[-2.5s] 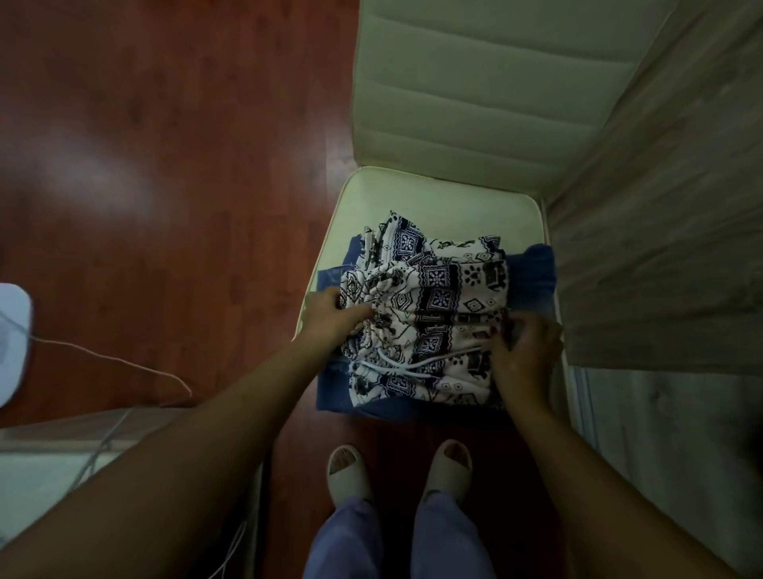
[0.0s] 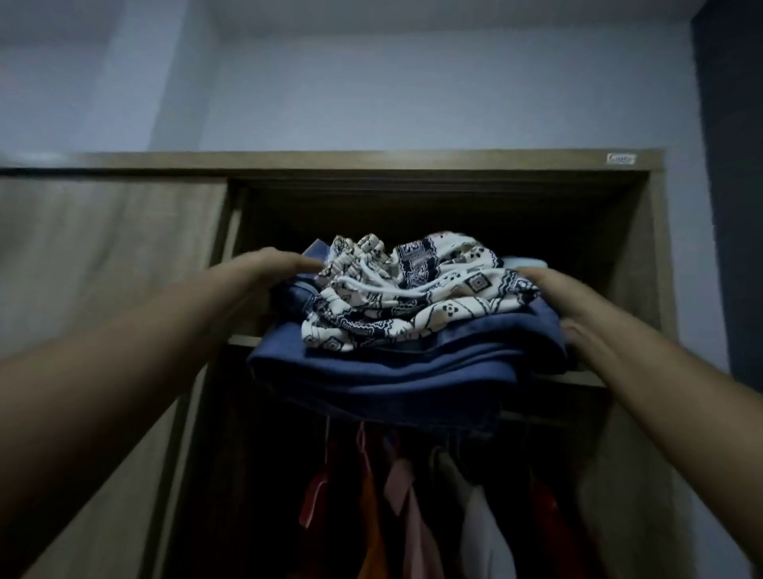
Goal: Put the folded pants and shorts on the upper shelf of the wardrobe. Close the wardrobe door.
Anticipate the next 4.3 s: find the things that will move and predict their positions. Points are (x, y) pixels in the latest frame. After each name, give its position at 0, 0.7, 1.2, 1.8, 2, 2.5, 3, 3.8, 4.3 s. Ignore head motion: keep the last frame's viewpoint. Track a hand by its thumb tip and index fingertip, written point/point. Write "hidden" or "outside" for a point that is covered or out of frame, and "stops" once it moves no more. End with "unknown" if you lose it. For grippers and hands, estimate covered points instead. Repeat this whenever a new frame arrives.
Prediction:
wooden sliding wardrobe door: (89, 298) (89, 298) (89, 298) (89, 298) (89, 298) (89, 298) outside outside outside
left hand: (327, 276)/(321, 288) (335, 319)/(321, 313) (346, 355)/(360, 324) (359, 335)/(364, 337) (354, 344)/(361, 332) (102, 568)/(113, 509) outside outside outside
right hand: (495, 286)/(487, 291) (494, 334)/(490, 351) (431, 375)/(422, 330) (447, 345)/(435, 339) (444, 345)/(441, 331) outside outside outside outside

